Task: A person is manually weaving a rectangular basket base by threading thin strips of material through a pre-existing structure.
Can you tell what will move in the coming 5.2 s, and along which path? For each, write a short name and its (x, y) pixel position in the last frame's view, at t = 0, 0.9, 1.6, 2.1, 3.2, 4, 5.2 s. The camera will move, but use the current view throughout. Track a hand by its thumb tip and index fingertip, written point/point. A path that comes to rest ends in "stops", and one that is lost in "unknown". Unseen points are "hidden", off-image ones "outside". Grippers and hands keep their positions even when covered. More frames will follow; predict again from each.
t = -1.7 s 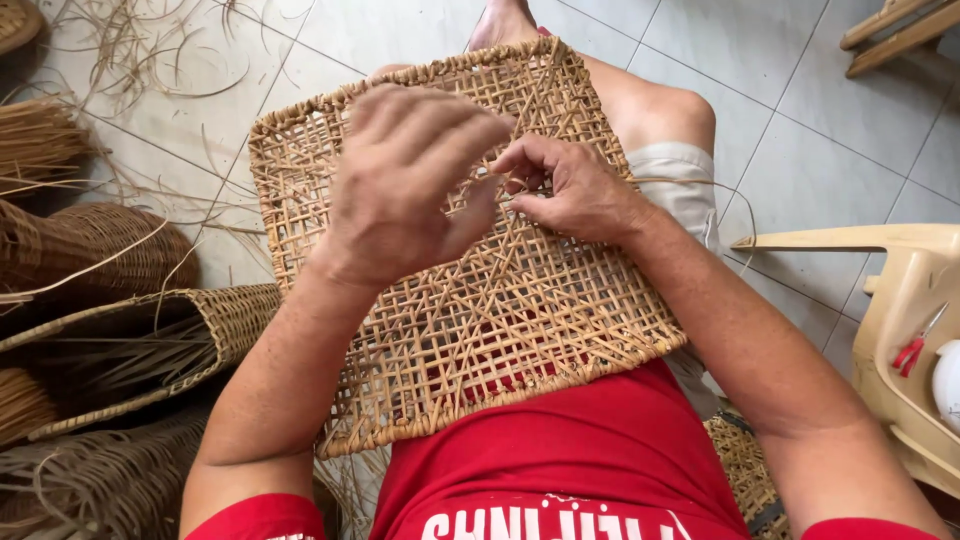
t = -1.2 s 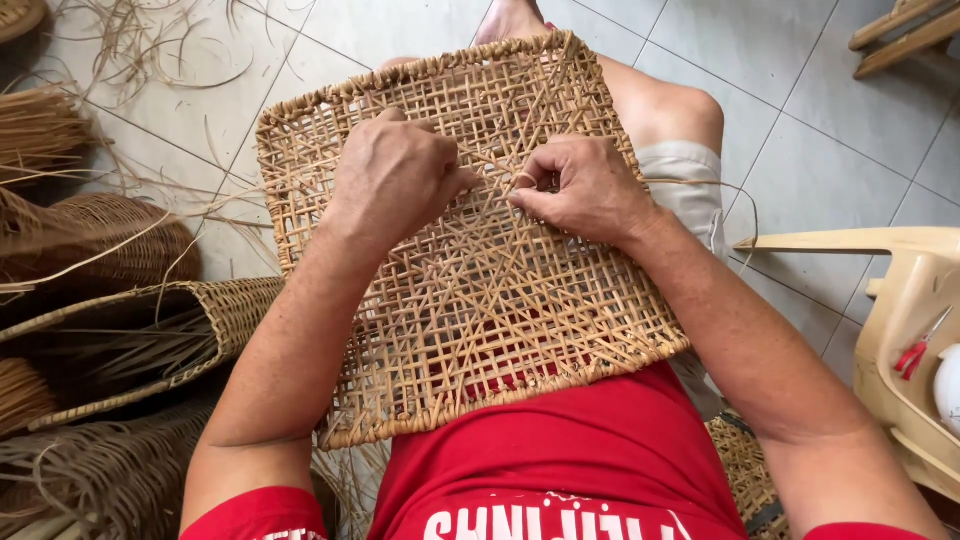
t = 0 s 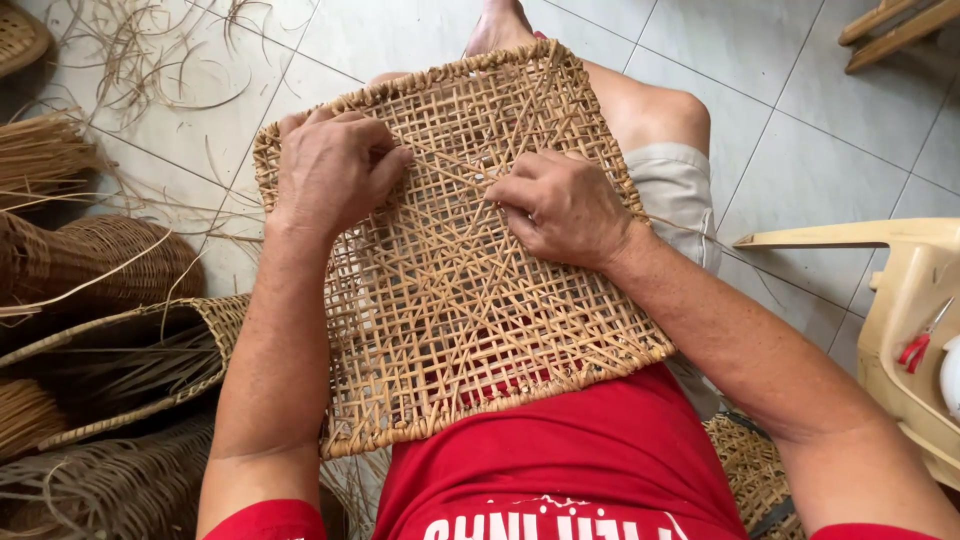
thin rattan weaving strip: (465, 174) (508, 190) (512, 211) (518, 216) (508, 221) (509, 196) (507, 207)
left hand: (407, 153)/(385, 162) (482, 185)/(446, 184) (472, 188)/(444, 182) (466, 185)/(438, 169) (422, 157)/(393, 152) (469, 153)/(439, 141) (464, 159)/(437, 151)
right hand: (502, 196)/(494, 202) (530, 206)/(571, 222) (538, 219)/(568, 240) (540, 236)/(567, 209) (569, 264)/(619, 146) (555, 244)/(539, 191) (550, 234)/(562, 231)

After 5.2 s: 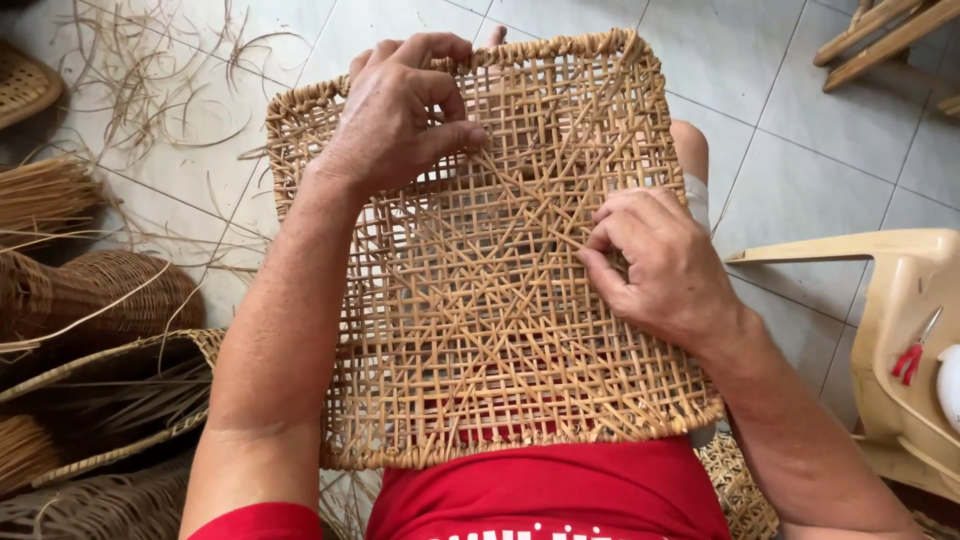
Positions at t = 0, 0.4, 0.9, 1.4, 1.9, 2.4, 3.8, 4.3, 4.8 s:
thin rattan weaving strip: (537, 210) (523, 205) (542, 225) (539, 219) (534, 218) (528, 206) (526, 204) (490, 185) (502, 180)
left hand: (490, 142)/(458, 130) (483, 124)/(454, 122) (512, 222)/(514, 197) (510, 195)/(494, 189) (512, 183)/(493, 180) (493, 179)/(467, 174) (489, 178)/(443, 162) (429, 144)/(381, 162) (441, 121)/(405, 130)
right hand: (584, 247)/(599, 249) (560, 244)/(591, 236) (561, 245)/(595, 244) (559, 235)/(590, 252) (548, 231)/(589, 250) (555, 250)/(555, 209) (560, 244)/(561, 215) stops

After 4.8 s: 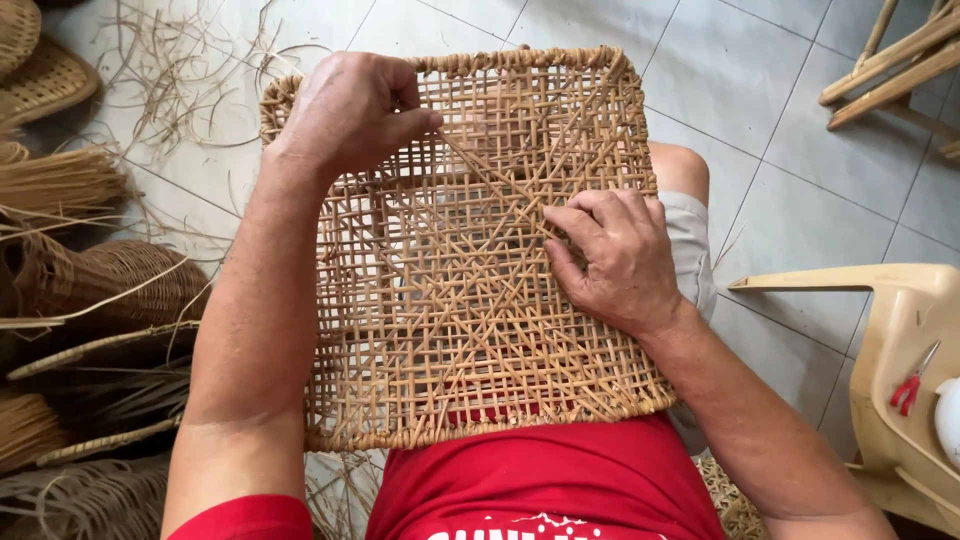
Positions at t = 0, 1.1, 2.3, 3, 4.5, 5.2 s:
rectangular woven rattan panel: (471, 246) (483, 247) (484, 242) (479, 245) (492, 243) (490, 248)
thin rattan weaving strip: (495, 177) (526, 207) (509, 190) (504, 185) (540, 216) (540, 224)
left hand: (443, 122)/(409, 128) (498, 199)/(488, 192) (496, 178)/(480, 181) (482, 172)/(468, 171) (505, 195)/(483, 189) (508, 191)/(485, 187)
right hand: (549, 241)/(549, 210) (545, 219)/(558, 215) (520, 203)/(536, 215) (520, 220)/(528, 219) (568, 242)/(592, 252) (560, 256)/(590, 264)

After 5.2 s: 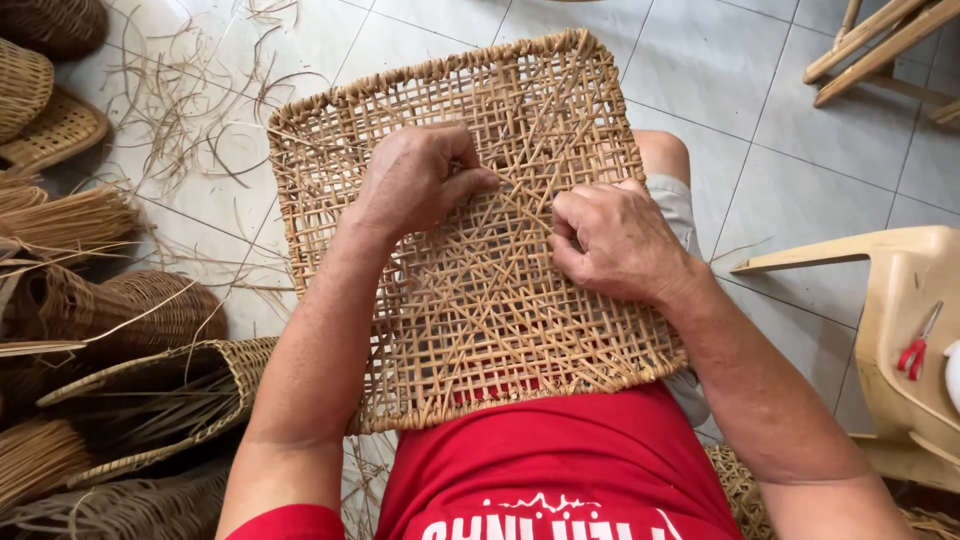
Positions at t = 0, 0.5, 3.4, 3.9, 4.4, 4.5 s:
rectangular woven rattan panel: (480, 234) (471, 240) (468, 241) (470, 242) (466, 245) (472, 253)
thin rattan weaving strip: (525, 207) (509, 198) (420, 134) (409, 129) (435, 143) (480, 120)
left hand: (493, 180)/(471, 177) (456, 161)/(430, 166) unknown
right hand: (546, 235)/(575, 241) (549, 234)/(575, 239) (546, 168)/(531, 168) (527, 160)/(519, 165) (523, 152)/(505, 80) (535, 162)/(540, 30)

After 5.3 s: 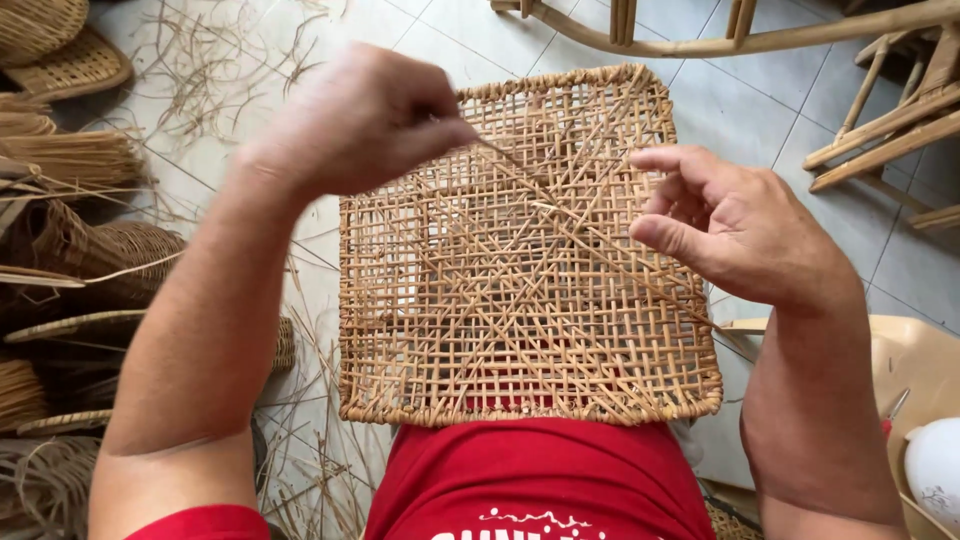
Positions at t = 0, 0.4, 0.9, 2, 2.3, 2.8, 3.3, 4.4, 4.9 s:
thin rattan weaving strip: (502, 156) (611, 221) (591, 217) (697, 228) (682, 237) (621, 240) (593, 233) (657, 259) (723, 249)
left hand: (480, 136)/(456, 147) (583, 196)/(544, 208) (560, 176)/(542, 186) (521, 156)/(523, 163) (507, 228)/(497, 206) (518, 241)/(506, 203) (519, 239)/(506, 195) (536, 250)/(498, 146) (534, 229)/(527, 201)
right hand: (638, 229)/(629, 169) (604, 225)/(588, 192) (574, 224)/(581, 197) (588, 187)/(583, 181) (581, 206)/(565, 193) (563, 198)/(553, 199) (566, 194)/(554, 197) (561, 221)/(547, 218) (579, 205)/(565, 205)

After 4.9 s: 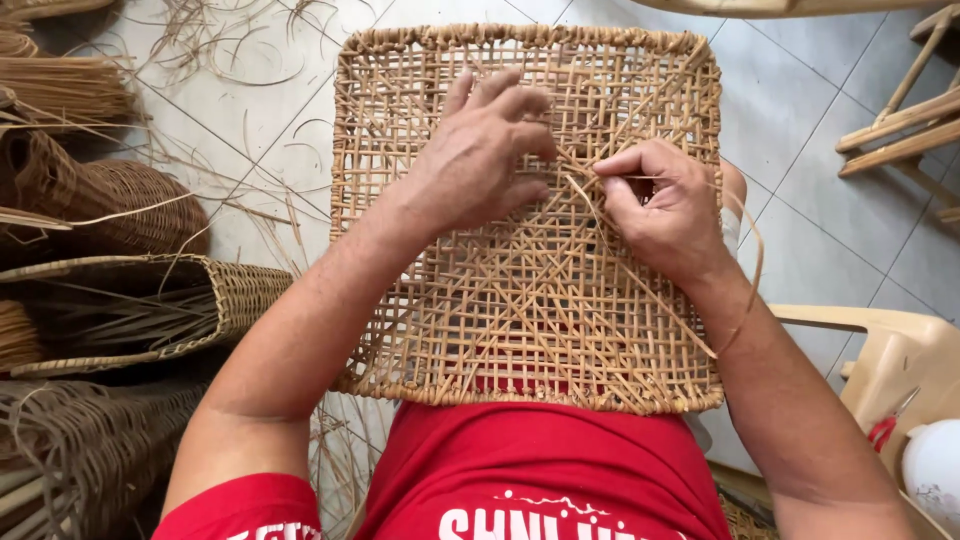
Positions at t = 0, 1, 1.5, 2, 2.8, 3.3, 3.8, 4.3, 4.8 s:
thin rattan weaving strip: (758, 247) (830, 222) (827, 227) (702, 185) (592, 208) (538, 379) (634, 269) (624, 279) (600, 271)
left hand: (553, 198)/(549, 166) (570, 143)/(592, 142) (604, 186)/(616, 179) (597, 187)/(605, 182) (417, 174)/(365, 84) (383, 182)/(307, 96) (390, 185)/(318, 97) (390, 184)/(332, 104) (409, 187)/(379, 111)
right hand: (609, 180)/(595, 178) (648, 167)/(645, 168) (639, 178)/(638, 175) (643, 191)/(639, 172) (604, 190)/(596, 180) (578, 205)/(562, 200) (600, 170)/(596, 161) (607, 176)/(606, 169) (613, 172)/(611, 165)

